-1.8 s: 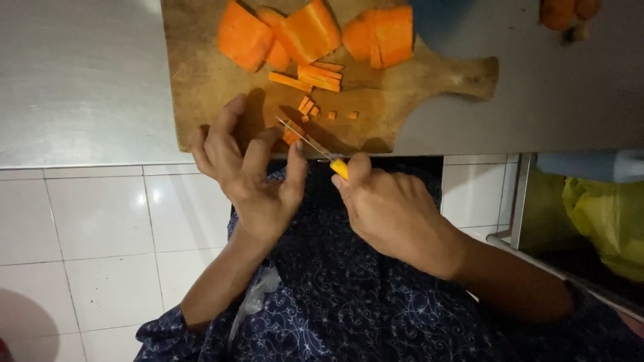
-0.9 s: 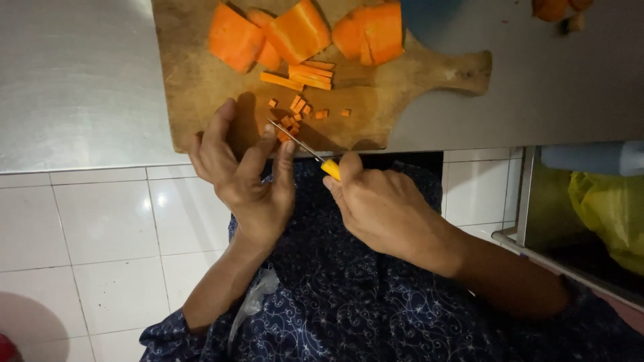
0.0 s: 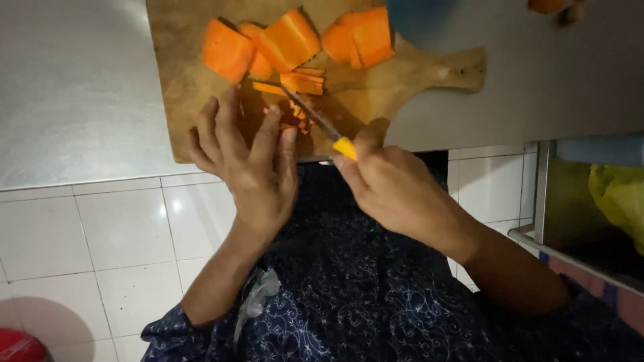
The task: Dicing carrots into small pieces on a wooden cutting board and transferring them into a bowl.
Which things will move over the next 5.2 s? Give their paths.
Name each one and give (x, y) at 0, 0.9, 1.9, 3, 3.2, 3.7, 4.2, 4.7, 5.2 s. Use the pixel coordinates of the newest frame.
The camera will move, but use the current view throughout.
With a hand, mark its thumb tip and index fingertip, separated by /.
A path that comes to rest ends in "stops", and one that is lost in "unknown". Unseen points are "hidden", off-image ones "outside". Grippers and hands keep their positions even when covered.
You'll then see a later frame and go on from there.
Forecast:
yellow-handled knife: (335, 138) (342, 173) (360, 153) (361, 153) (362, 154) (333, 168) (337, 145) (340, 150) (337, 150)
pair of carrot sticks: (280, 88) (304, 67) (302, 74) (277, 88) (272, 90) (202, 89) (274, 123) (272, 123) (281, 126)
pile of diced carrot: (299, 115) (309, 115) (327, 106) (320, 103) stops
left hand: (288, 126)/(277, 107) (303, 76)/(316, 40) (283, 65)/(278, 62) (251, 90)/(248, 67) (287, 90)/(256, 76) (192, 109)/(184, 115) (284, 139)/(261, 146) (265, 134)/(262, 140) (272, 133)/(271, 128)
right hand: (336, 161)/(358, 164) (352, 196)/(359, 189) (366, 176)/(380, 172) (365, 174)/(380, 166) (366, 174)/(382, 169) (343, 195)/(349, 185) (344, 172)/(362, 166) (347, 175)/(365, 175) (344, 175)/(360, 172)

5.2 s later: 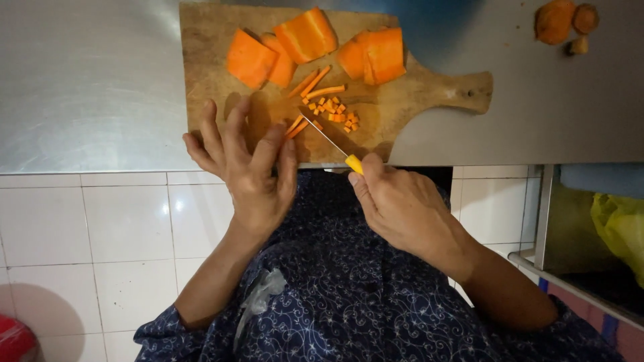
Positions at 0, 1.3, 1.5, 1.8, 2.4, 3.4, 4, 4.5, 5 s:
yellow-handled knife: (346, 156) (339, 157) (337, 150) (338, 161) (331, 160) (331, 154) (323, 156) (321, 171) (323, 176)
pair of carrot sticks: (296, 128) (293, 128) (292, 129) (292, 130) (290, 132) (286, 137) stops
left hand: (287, 135)/(286, 129) (288, 137)/(286, 143) (285, 136)/(284, 143) (287, 139)/(285, 144) (286, 136)/(288, 145) (282, 138)/(276, 143) stops
right hand: (352, 180)/(367, 179) (344, 178)/(363, 181) (340, 173)/(361, 171) (339, 185)/(359, 184) (333, 185)/(354, 182) (331, 177)/(351, 173) (322, 178)/(342, 179) (323, 197)/(346, 198) (324, 201)/(345, 196)

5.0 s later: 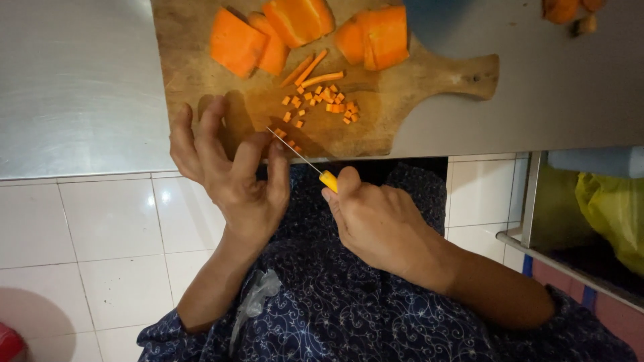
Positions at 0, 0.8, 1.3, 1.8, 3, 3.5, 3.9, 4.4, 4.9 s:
yellow-handled knife: (321, 173) (388, 135) (371, 113) (300, 149) (337, 143) (340, 144) (341, 144) (322, 157) (329, 150)
bunch of three carrot sticks: (311, 70) (315, 73) (310, 74) (251, 112) (268, 123) (279, 123) (292, 120) (275, 126) (274, 125)
left hand: (274, 138)/(269, 142) (322, 82)/(302, 55) (308, 80)/(289, 75) (259, 115)/(234, 123) (276, 131)/(263, 115) (277, 126)/(263, 147) (278, 89)/(278, 84) (270, 138)/(260, 138) (270, 139)/(259, 150)
right hand: (323, 200)/(345, 194) (397, 162)/(411, 156) (391, 135)/(402, 120) (316, 171)/(334, 152) (344, 169)/(364, 170) (347, 169)/(367, 172) (349, 171)/(368, 175) (333, 184)/(353, 187) (336, 176)/(353, 178)

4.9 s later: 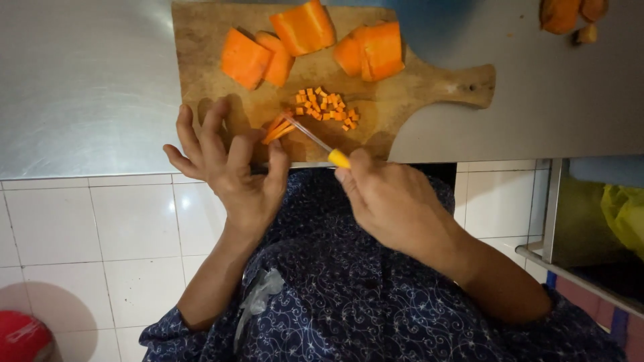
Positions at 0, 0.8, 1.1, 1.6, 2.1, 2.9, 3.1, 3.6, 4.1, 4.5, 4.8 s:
yellow-handled knife: (330, 152) (340, 148) (337, 151) (339, 157) (334, 164) (323, 158) (320, 150) (319, 165) (313, 154) (314, 170) (308, 165)
bunch of three carrot sticks: (279, 128) (282, 126) (282, 126) (282, 125) (281, 127) (278, 127) (273, 129) (269, 137) (268, 136) (268, 137) (263, 132)
left hand: (275, 140)/(264, 150) (292, 160)/(248, 125) (297, 161)/(247, 124) (274, 130)/(270, 141) (276, 133)/(274, 142) (273, 133)/(275, 143) (271, 134)/(274, 138) (283, 147)/(255, 128) (268, 141)/(263, 146) stops
right hand: (335, 176)/(353, 179) (346, 172)/(367, 175) (344, 175)/(366, 180) (343, 184)/(360, 184) (338, 189)/(356, 179) (323, 182)/(344, 177) (321, 174)/(342, 172) (323, 191)/(342, 182) (315, 177)/(337, 172) (319, 196)/(339, 188) (311, 188)/(332, 182)

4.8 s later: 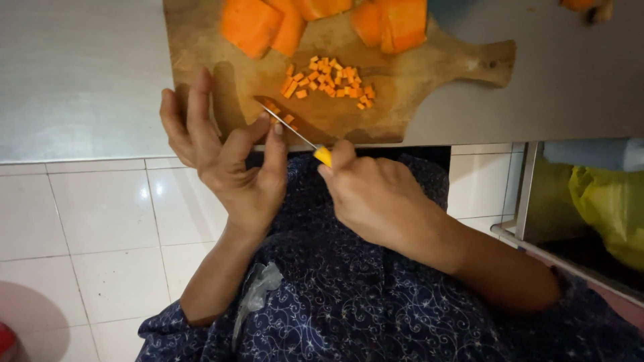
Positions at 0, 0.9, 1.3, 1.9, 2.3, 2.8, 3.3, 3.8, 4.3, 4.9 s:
yellow-handled knife: (316, 150) (377, 125) (410, 124) (448, 108) (350, 99) (336, 206) (341, 190) (342, 116) (385, 130) (492, 120)
left hand: (275, 120)/(274, 127) (346, 138)/(368, 91) (198, 2)/outside outside (329, 180)/(352, 203) (332, 162)/(345, 163) (333, 162)/(353, 159) (337, 161)/(360, 154) (341, 165)/(359, 156) (341, 165)/(352, 162)
right hand: (320, 175)/(341, 168) (394, 152)/(409, 138) (425, 148)/(442, 140) (452, 129)/(446, 119) (389, 129)/(367, 69) (365, 198)/(335, 168) (364, 184)/(334, 153) (364, 119)/(333, 82) (372, 131)/(349, 124) (430, 126)/(421, 103)

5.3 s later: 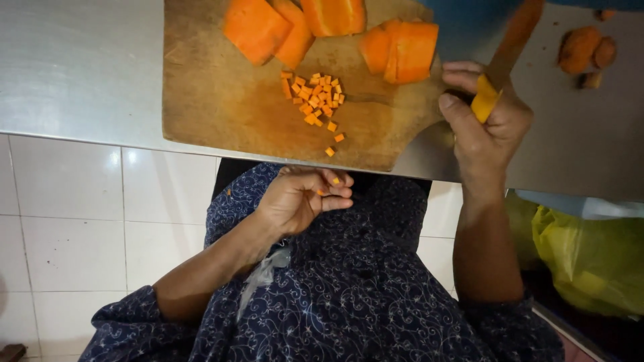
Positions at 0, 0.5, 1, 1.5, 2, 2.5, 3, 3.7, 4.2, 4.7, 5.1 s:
yellow-handled knife: (493, 84) (490, 76) (388, 236) (346, 134) (326, 225) (307, 146) (306, 108) (311, 170) (295, 131) (293, 242) (355, 197)
wooden cutting board: (297, 70) (294, 89) (297, 80) stops
pile of diced carrot: (315, 97) (315, 97) (315, 97) (315, 97) (315, 97) (312, 102) (317, 116) (320, 186) (321, 186) (301, 179) (307, 189)
left hand: (327, 190)/(338, 184) (327, 165)/(339, 185) (337, 188)/(343, 187) (321, 158)/(361, 177) (324, 141)/(346, 152) (321, 153)/(355, 161) (323, 155)/(359, 168) (319, 153)/(348, 161) (317, 161)/(349, 161) (317, 164)/(342, 158) (313, 170)/(342, 177)
right hand: (443, 94)/(446, 80) (443, 80)/(442, 85) (376, 219)/(362, 201) (362, 138)/(343, 106) (348, 219)/(322, 178) (341, 146)/(306, 116) (329, 124)/(299, 98) (335, 174)/(300, 136) (321, 130)/(286, 95) (322, 224)/(295, 189) (337, 206)/(321, 193)

